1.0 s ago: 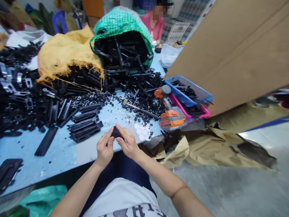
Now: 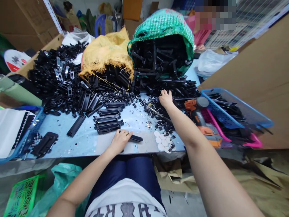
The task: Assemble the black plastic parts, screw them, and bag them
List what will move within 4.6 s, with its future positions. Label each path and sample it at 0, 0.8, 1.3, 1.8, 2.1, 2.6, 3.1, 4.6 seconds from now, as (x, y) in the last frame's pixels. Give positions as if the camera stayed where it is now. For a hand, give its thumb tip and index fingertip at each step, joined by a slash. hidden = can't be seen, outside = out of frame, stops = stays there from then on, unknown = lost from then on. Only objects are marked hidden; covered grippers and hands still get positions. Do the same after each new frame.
long black plastic housing: (133, 139) (117, 138) (116, 138) (116, 138) (128, 137) (128, 137) (128, 137) (134, 136)
thin black plastic rod: hidden (131, 143) (130, 142) (131, 140) (141, 142) (146, 141) (146, 141) (143, 140)
left hand: (126, 139)/(132, 134) (133, 149)/(127, 135) (130, 146)/(128, 136) (132, 147)/(128, 136) (137, 111)/(137, 108) (123, 120)/(126, 118) (111, 137)/(116, 137) (133, 143)/(129, 135)
right hand: (161, 97)/(160, 98) (135, 145)/(136, 141) (135, 144)/(134, 139) (136, 142)/(138, 138) (144, 143)/(144, 138) (149, 114)/(149, 113) (144, 123)/(144, 122) (143, 144)/(151, 138)

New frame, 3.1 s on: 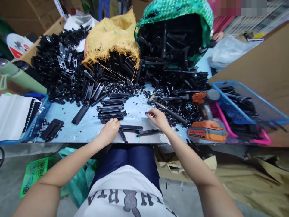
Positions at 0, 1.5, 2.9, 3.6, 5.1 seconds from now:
long black plastic housing: (131, 128) (136, 127) (127, 177) (112, 125) hidden
thin black plastic rod: (148, 132) (146, 132) (132, 178) hidden hidden
left hand: (114, 126)/(119, 127) (136, 133)/(132, 126) (115, 185)/(132, 173) (126, 129)/(118, 114) (126, 127)/(123, 114)
right hand: (148, 115)/(148, 114) (146, 135)/(154, 130) (128, 178)/(119, 156) (205, 108)/(217, 107) (191, 105)/(196, 108)

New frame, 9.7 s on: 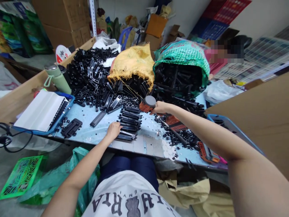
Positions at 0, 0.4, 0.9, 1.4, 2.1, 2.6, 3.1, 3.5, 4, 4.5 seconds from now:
orange and grey cordless drill: (156, 109) (156, 105) (156, 104) (157, 99) (162, 100) (155, 104) (155, 105) (152, 103) (157, 107) (155, 108)
left hand: (122, 127)/(120, 128) (133, 116)/(132, 111) (135, 114)/(134, 109) stops
right hand: (150, 115)/(152, 113) (152, 110)/(152, 107) (150, 110)/(152, 107) (170, 110)/(160, 107) (172, 110)/(163, 108) (151, 108)/(152, 107) (150, 112)/(150, 109) (149, 110)/(150, 108) (151, 112)/(152, 110) (151, 113)/(153, 112)

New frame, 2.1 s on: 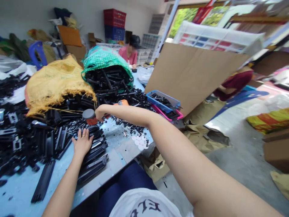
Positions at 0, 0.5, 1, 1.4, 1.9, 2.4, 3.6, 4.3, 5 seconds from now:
orange and grey cordless drill: (97, 116) (103, 115) (104, 115) (101, 115) (107, 115) (105, 119) (106, 122) (115, 128) (115, 127)
right hand: (112, 119)/(104, 122) (102, 121)/(103, 118) (104, 124)/(103, 120) (102, 124)/(103, 120) (105, 124)/(105, 121) (104, 126)/(106, 123) (108, 130)/(104, 126) (112, 135)/(110, 133) (111, 135)/(108, 132)

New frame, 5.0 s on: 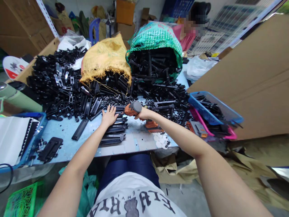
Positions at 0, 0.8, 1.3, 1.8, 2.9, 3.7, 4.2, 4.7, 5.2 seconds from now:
orange and grey cordless drill: (141, 114) (141, 113) (141, 113) (135, 103) (137, 117) (167, 134) (191, 121) (188, 120) (192, 122)
left hand: (118, 114)/(116, 108) (122, 114)/(121, 107) (121, 124)/(117, 117) (121, 124)/(117, 116) (123, 143)/(118, 129) (122, 141)/(121, 136) (125, 140)/(122, 139) (123, 141)/(123, 138) (108, 145)/(108, 140)

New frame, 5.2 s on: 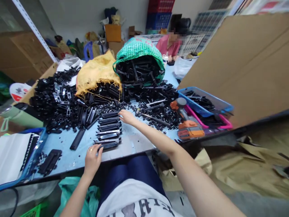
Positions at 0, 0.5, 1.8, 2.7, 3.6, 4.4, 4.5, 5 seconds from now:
bunch of assembled black plastic parts: (109, 130) (108, 134) outside hidden hidden hidden hidden hidden
teal plastic bag: (77, 194) (77, 194) (77, 194) outside outside (71, 200) (72, 197) (72, 200)
left hand: (103, 150)/(103, 146) (108, 149)/(112, 151) outside unknown
right hand: (120, 119)/(119, 116) (112, 122)/(109, 116) outside/(78, 198) (85, 209)/(86, 201) (84, 188)/(88, 185) (110, 122)/(110, 122) (113, 105)/(113, 104) (115, 94)/(114, 90)

